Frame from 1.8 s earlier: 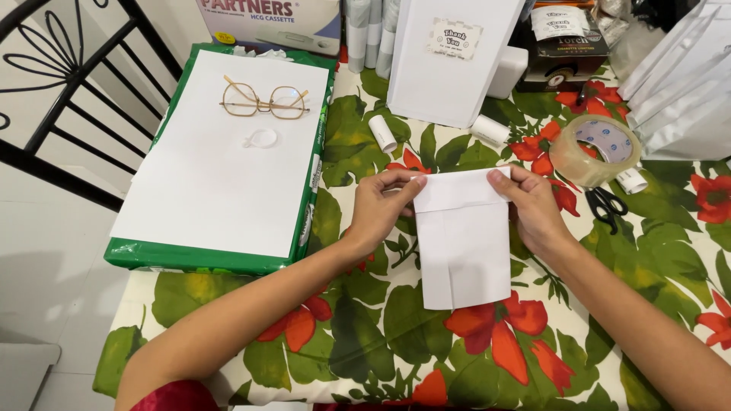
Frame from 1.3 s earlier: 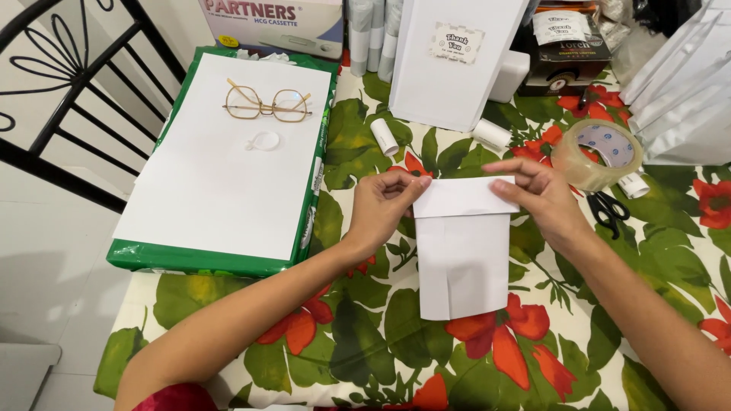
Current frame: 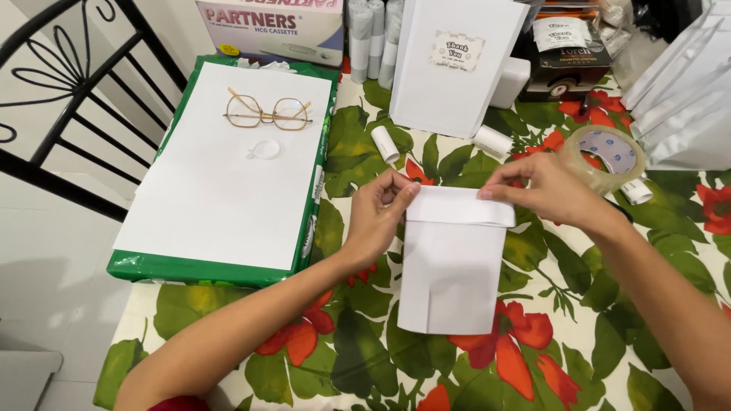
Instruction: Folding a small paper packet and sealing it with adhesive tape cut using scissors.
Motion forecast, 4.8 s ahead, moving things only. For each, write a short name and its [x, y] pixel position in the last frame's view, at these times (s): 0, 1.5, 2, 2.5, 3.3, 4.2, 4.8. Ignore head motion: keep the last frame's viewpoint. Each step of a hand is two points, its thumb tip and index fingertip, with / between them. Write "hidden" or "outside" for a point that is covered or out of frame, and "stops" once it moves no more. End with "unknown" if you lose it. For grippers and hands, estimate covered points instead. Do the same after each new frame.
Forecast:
folded white paper packet: [452, 259] [476, 244] [472, 240] [485, 240] stops
roll of clear adhesive tape: [602, 159] [602, 159] [602, 159] [590, 152] [571, 168] [591, 165] [579, 182]
left hand: [413, 185]/[415, 194] [427, 234]/[429, 190] [435, 250]/[442, 217] [466, 220]/[469, 193] [570, 155]/[571, 129] [607, 112]/[603, 120] [647, 110]/[643, 113]
right hand: [481, 198]/[480, 201] [485, 201]/[480, 198] [534, 167]/[536, 143] [592, 184]/[601, 161] [561, 217]/[576, 193] [580, 195]/[591, 185] [582, 176]/[581, 179]

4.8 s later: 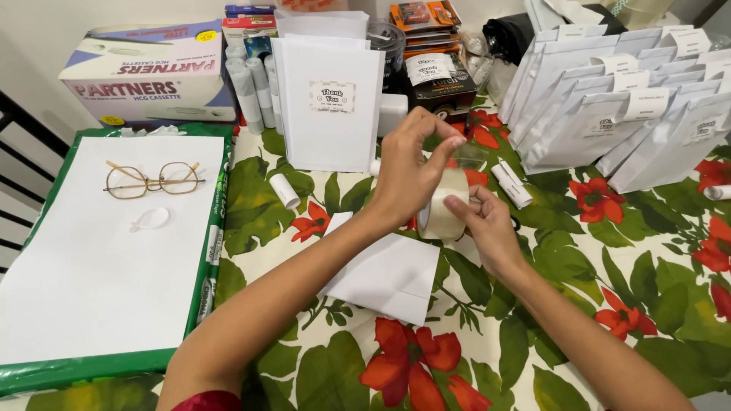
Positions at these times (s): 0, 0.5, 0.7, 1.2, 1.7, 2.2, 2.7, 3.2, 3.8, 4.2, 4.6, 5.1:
black-handled scissors: [496, 221] [496, 221] [496, 221] [496, 221] [489, 212] [514, 209] [536, 154] [530, 153] [534, 158] [531, 158] [534, 157] [555, 132]
strip of clear tape: [466, 155] [469, 154] [469, 155] [474, 157] [469, 146] [467, 146] [466, 146] [458, 148] [458, 149] [445, 133] stops
left hand: [461, 139]/[460, 142] [467, 132]/[466, 134] [470, 134]/[470, 138] [478, 147]/[479, 140] [453, 138]/[464, 126] [442, 144]/[465, 130] [442, 156]/[462, 138] [439, 155]/[459, 138] [441, 156]/[461, 137] [452, 160]/[448, 113] [451, 149]/[447, 120] [452, 144]/[439, 110]
right hand: [446, 198]/[450, 199] [445, 198]/[448, 199] [448, 194]/[450, 198] [496, 204]/[502, 196] [508, 228]/[506, 218] [532, 232]/[526, 205] [570, 186]/[545, 146] [568, 179]/[540, 142] [571, 175]/[551, 145] [568, 173]/[547, 146] [569, 175]/[549, 146] [580, 175]/[572, 118]

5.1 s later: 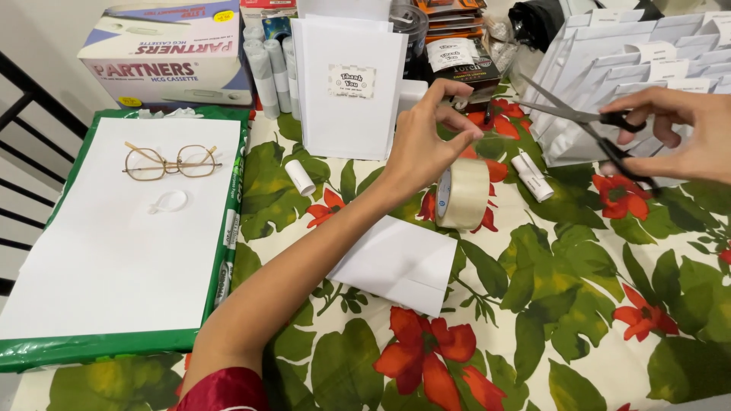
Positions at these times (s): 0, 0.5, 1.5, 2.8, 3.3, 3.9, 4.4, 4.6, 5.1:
roll of clear adhesive tape: [463, 194] [462, 196] [459, 196] [460, 205] [464, 183] stops
black-handled scissors: [588, 123] [553, 154] [553, 156] [519, 209] [514, 217] stops
strip of clear tape: [476, 116] [480, 120] [473, 121] hidden hidden hidden [396, 167] [364, 175] [336, 183]
left hand: [480, 132]/[469, 97] [479, 135]/[472, 93] [473, 134]/[464, 90] [474, 180]/[454, 116] [435, 149]/[404, 98] [422, 196]/[395, 132] [350, 207]/[333, 148] [334, 219]/[317, 156] [310, 254]/[255, 185]
right hand: [612, 169]/[607, 109] [597, 182]/[563, 138] [592, 172]/[570, 143] [526, 229]/[535, 224] [485, 210]/[481, 190] [466, 209]/[467, 190] [437, 181]/[431, 158] [392, 176]/[387, 166] [372, 175]/[376, 175]

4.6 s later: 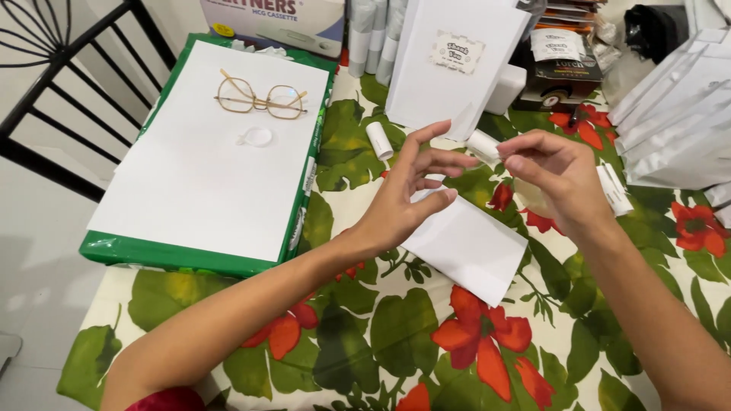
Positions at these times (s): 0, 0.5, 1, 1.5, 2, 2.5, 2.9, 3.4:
folded white paper packet: [464, 242] [464, 242] [463, 240] [470, 248] stops
strip of clear tape: [485, 154] [463, 156] [447, 196] [448, 218] [446, 230] [441, 232] stops
left hand: [456, 192]/[449, 125] [432, 221]/[394, 140] [422, 256]/[417, 192] [418, 247]/[427, 191] [431, 262]/[428, 191] [432, 266]/[429, 197] stops
right hand: [507, 161]/[502, 150] [488, 156]/[493, 157] [481, 176]/[479, 183] [460, 202]/[460, 207] [454, 223]/[462, 230] [446, 232]/[449, 239] [448, 237]/[451, 240] [447, 241]/[453, 241]

